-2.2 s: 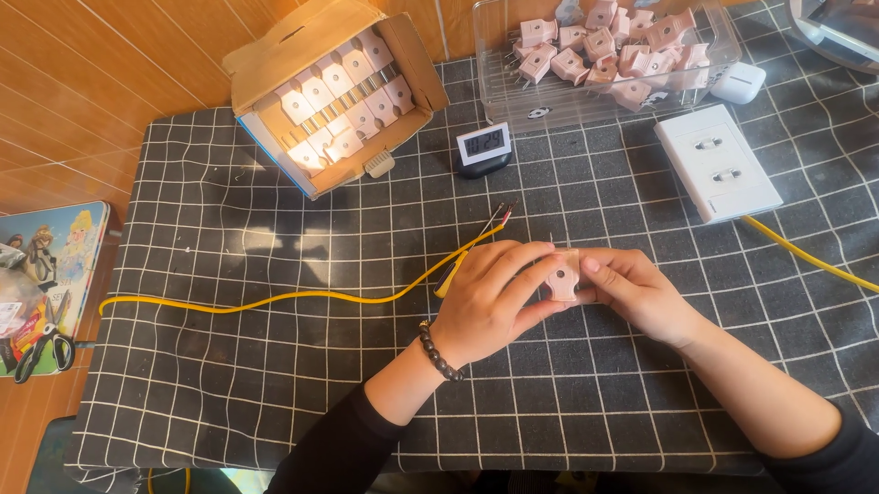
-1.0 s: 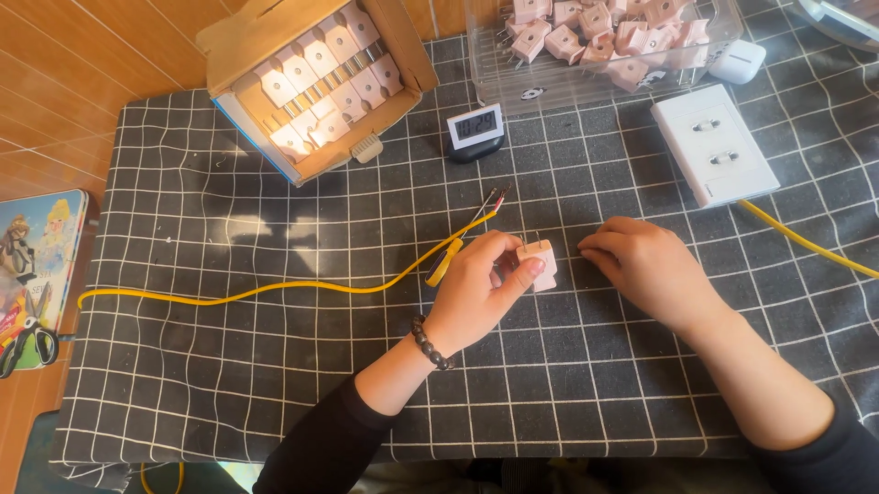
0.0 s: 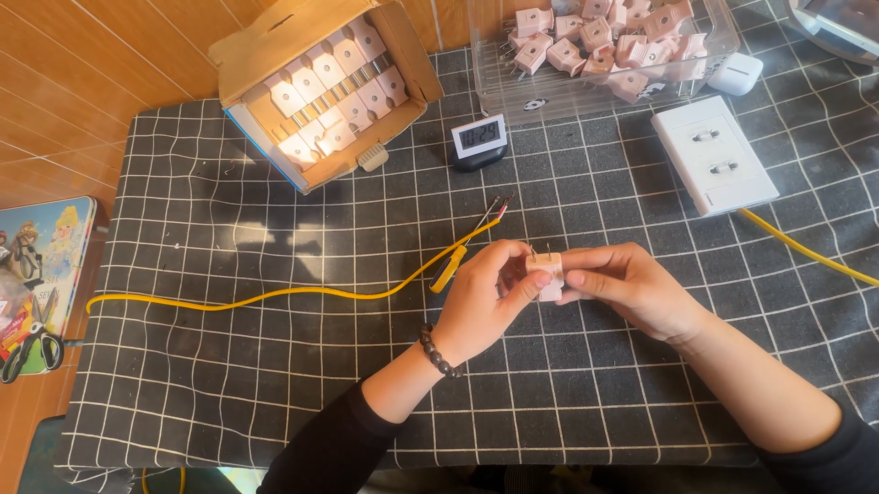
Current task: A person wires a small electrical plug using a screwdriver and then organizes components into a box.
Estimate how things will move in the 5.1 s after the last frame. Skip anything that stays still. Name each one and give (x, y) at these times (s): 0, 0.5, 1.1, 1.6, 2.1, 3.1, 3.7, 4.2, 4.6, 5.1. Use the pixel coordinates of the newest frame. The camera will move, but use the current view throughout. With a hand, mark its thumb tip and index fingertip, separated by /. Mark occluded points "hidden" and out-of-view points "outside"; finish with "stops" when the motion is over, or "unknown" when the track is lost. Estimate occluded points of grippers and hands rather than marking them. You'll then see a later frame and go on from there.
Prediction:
pink electrical plug: (545, 274) (557, 261) (611, 210) (610, 209) (601, 214) stops
yellow-handled screwdriver: (457, 257) (468, 243) (480, 228) (518, 250) (519, 254) (518, 246) (523, 254) (514, 247) (513, 250) (518, 253)
left hand: (546, 277)/(532, 261) (535, 266)/(516, 242) (467, 228)/(473, 227) (517, 269)/(517, 249) (523, 268)/(516, 257) (523, 273)/(508, 225) (519, 266)/(532, 268) (511, 261)/(500, 222) (509, 261)/(501, 227) (514, 269)/(522, 251)
right hand: (561, 278)/(540, 267) (556, 283)/(550, 264) (615, 221)/(607, 214) (607, 231)/(599, 214) (596, 238)/(603, 220) stops

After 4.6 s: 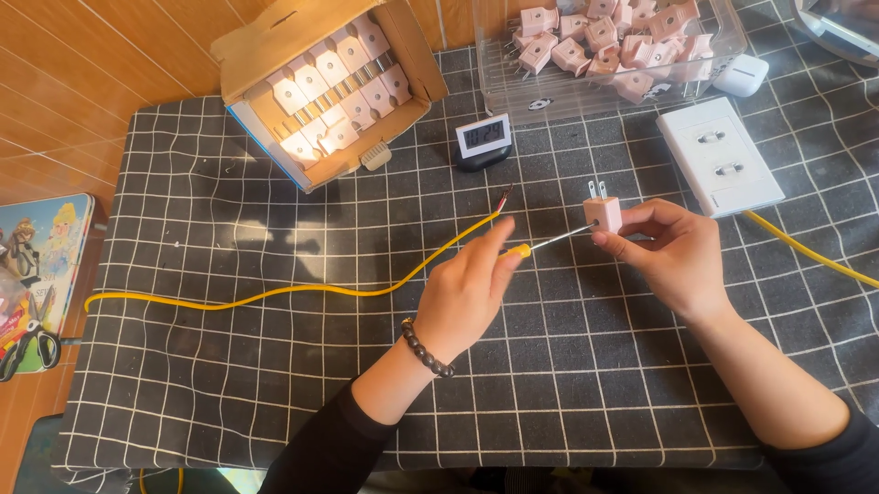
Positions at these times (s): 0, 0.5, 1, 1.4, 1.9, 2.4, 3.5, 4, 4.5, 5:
pink electrical plug: (602, 215) (602, 214) (592, 220) (593, 220) (596, 219) (630, 198) (625, 203) (605, 213) (599, 225) (653, 199)
left hand: (517, 261)/(509, 226) (521, 269)/(530, 251) (521, 266)/(538, 259) (531, 274)/(533, 270) (526, 263)/(525, 278) (529, 272)/(539, 252) (520, 256)/(543, 295) (517, 265)/(536, 257) (521, 275)/(536, 252) (510, 258)/(521, 251)
right hand: (598, 236)/(608, 225) (598, 236)/(610, 225) (587, 245)/(601, 230) (590, 243)/(601, 232) (594, 241)/(603, 231) (634, 216)/(626, 190) (622, 234)/(644, 213) (607, 236)/(614, 223) (600, 245)/(605, 234) (628, 218)/(650, 199)

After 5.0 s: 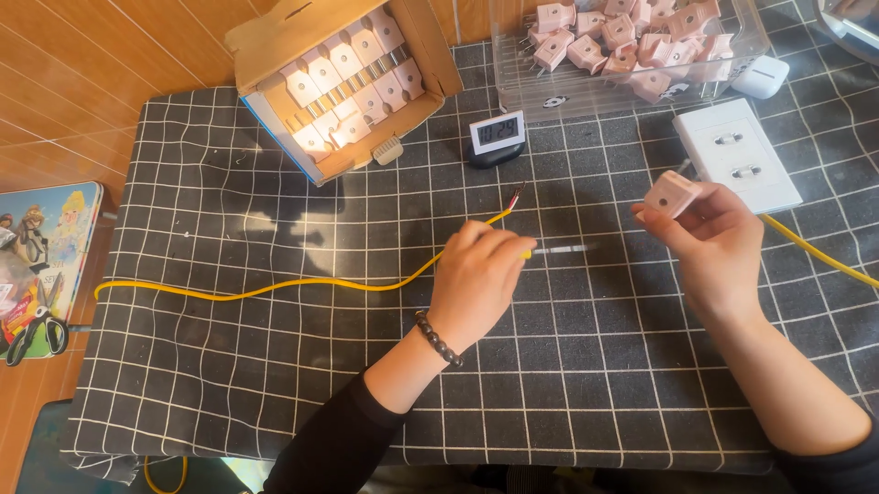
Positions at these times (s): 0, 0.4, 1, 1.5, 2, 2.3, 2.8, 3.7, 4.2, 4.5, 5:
pink electrical plug: (669, 196) (583, 264) (410, 84) hidden hidden hidden hidden (355, 409) stops
yellow-handled screwdriver: (529, 252) (540, 264) (540, 269) (583, 228) (631, 189) (631, 190) (638, 176) stops
blue cardboard box of plugs: (346, 86) (346, 86) (346, 86) (346, 86) (346, 86) (346, 86) (342, 75) (229, 102) (476, 269) (514, 282) (524, 283)
left hand: (521, 253)/(533, 246) (566, 284)/(565, 238) (388, 101)/(383, 87) (289, 132)/(284, 123) (285, 121)/(291, 123) (290, 124)/(294, 133) (274, 102)/(222, 47) (130, 134)/(164, 166) (344, 258)/(333, 307) (401, 259)/(361, 312) (400, 265)/(413, 213)
right hand: (642, 215)/(664, 196) (573, 284)/(578, 259) (576, 275)/(573, 257) (621, 238)/(624, 231) (660, 220)/(658, 223) (659, 224)/(654, 207) (615, 240)/(601, 211) (597, 239)/(596, 199) (641, 278)/(597, 247) (654, 313)/(624, 247) (632, 326)/(619, 279)

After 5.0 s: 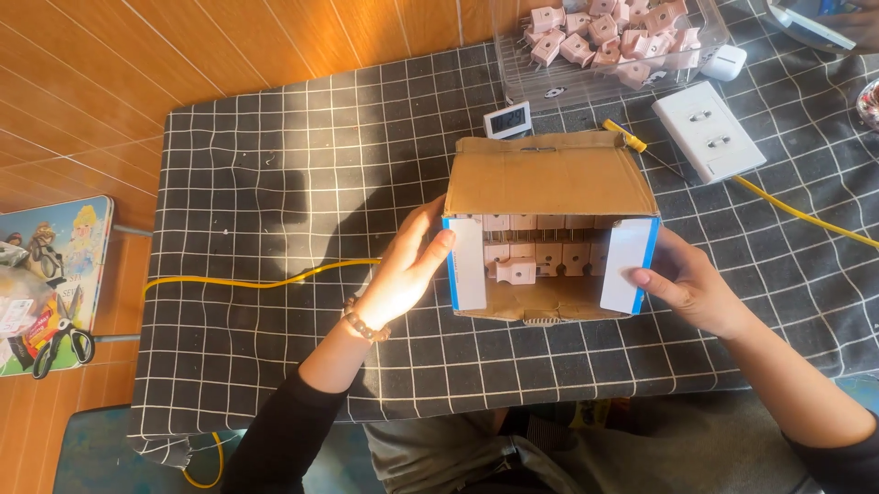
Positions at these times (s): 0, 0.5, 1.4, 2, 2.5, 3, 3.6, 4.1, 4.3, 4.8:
blue cardboard box of plugs: (547, 244) (553, 248) (558, 228) (560, 223) (560, 224) (560, 224) (558, 222) (561, 225) (565, 236) (566, 254)
left hand: (447, 234)/(450, 193) (430, 238)/(451, 194) (488, 259)/(478, 218) (551, 283)/(567, 283) (561, 309)/(589, 310) (547, 282)/(573, 283) (548, 285)/(563, 284) (517, 290)/(487, 215) (511, 304)/(508, 249) (505, 318)/(502, 269)
right hand: (636, 274)/(621, 240) (642, 259)/(619, 245) (635, 260)/(674, 202) (582, 288)/(585, 276) (584, 283)/(589, 272) (578, 291)/(580, 280) (576, 287)/(578, 283) (607, 301)/(658, 195) (622, 306)/(636, 224) (629, 323)/(633, 238)

